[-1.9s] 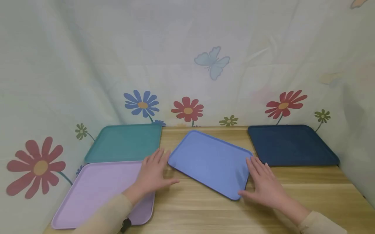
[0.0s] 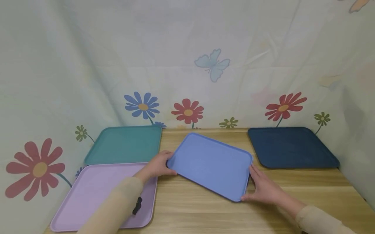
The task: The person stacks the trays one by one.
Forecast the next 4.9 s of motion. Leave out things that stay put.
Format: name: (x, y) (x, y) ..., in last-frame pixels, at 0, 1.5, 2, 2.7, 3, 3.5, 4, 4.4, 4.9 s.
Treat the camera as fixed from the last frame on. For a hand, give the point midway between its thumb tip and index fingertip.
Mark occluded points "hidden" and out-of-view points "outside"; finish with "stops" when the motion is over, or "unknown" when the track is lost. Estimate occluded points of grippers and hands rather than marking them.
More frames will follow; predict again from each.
left hand: (172, 161) (170, 172) (169, 179) (169, 181) (169, 176) (175, 165) (189, 161) (198, 164) (205, 164)
right hand: (240, 179) (241, 170) (241, 169) (241, 169) (243, 169) (256, 167) (270, 167) (277, 166) (281, 166)

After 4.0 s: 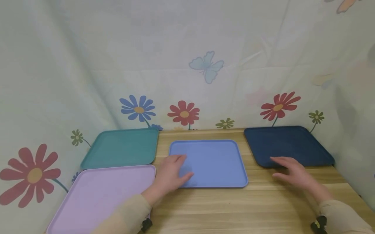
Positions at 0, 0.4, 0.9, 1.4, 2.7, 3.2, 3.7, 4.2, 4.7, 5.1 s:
navy blue tray: (287, 146) (287, 146) (287, 146) (287, 146) (289, 149) (291, 154) (294, 158) (295, 161) stops
left hand: (186, 163) (195, 165) (202, 165) (209, 163) (230, 163) (242, 166) (247, 169) (250, 172) (256, 171) (260, 174)
right hand: (266, 166) (273, 165) (277, 165) (278, 165) (278, 169) (280, 174) (284, 179) (285, 182) (301, 168) (315, 163)

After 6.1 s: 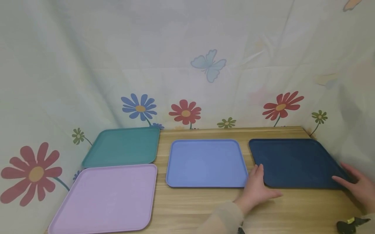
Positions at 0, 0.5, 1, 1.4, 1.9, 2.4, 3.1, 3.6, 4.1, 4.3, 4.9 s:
navy blue tray: (296, 163) (296, 163) (297, 163) (296, 163) (297, 164) (298, 162) (298, 163) (296, 160) (294, 160) (291, 159) (278, 156)
left hand: (266, 175) (265, 175) (264, 175) (264, 174) (264, 175) (262, 171) (260, 171) (256, 169) (253, 170) (249, 168) (234, 165)
right hand: (332, 166) (327, 167) (325, 170) (325, 173) (327, 173) (328, 175) (330, 175) (331, 170) (330, 169) (327, 169) (313, 168)

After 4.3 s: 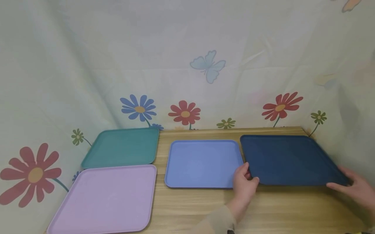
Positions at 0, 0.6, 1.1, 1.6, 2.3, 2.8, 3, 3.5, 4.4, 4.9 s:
navy blue tray: (291, 159) (277, 156) (266, 154) (256, 152) (245, 150) (231, 152) (226, 152) (215, 155) (206, 161) (206, 162)
left hand: (248, 169) (233, 165) (221, 163) (211, 163) (198, 159) (186, 161) (181, 163) (170, 167) (162, 170) (163, 170)
right hand: (326, 170) (313, 169) (299, 168) (289, 167) (278, 166) (263, 166) (258, 166) (247, 166) (238, 174) (237, 175)

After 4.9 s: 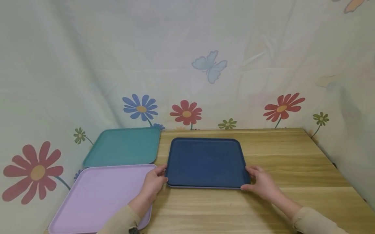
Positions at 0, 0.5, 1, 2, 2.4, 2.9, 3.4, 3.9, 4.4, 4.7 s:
left hand: (164, 170) (165, 171) (168, 172) (166, 171) (160, 169) (149, 171) (135, 170) (120, 171) (108, 171) (102, 172)
right hand: (238, 176) (239, 175) (242, 174) (240, 167) (224, 169) (210, 170) (197, 172) (186, 172) (175, 174) (169, 177)

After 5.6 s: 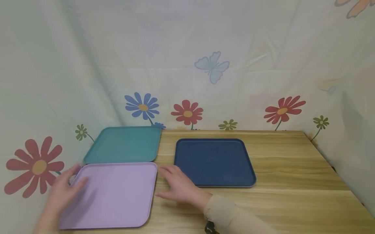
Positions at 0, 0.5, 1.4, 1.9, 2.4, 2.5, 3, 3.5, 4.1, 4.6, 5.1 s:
left hand: (83, 170) (76, 169) (72, 176) (72, 181) (71, 184) stops
right hand: (154, 178) (151, 177) (149, 182) (150, 183) (148, 187) (148, 187) (149, 187) (149, 187) (149, 187) (150, 185) (151, 184)

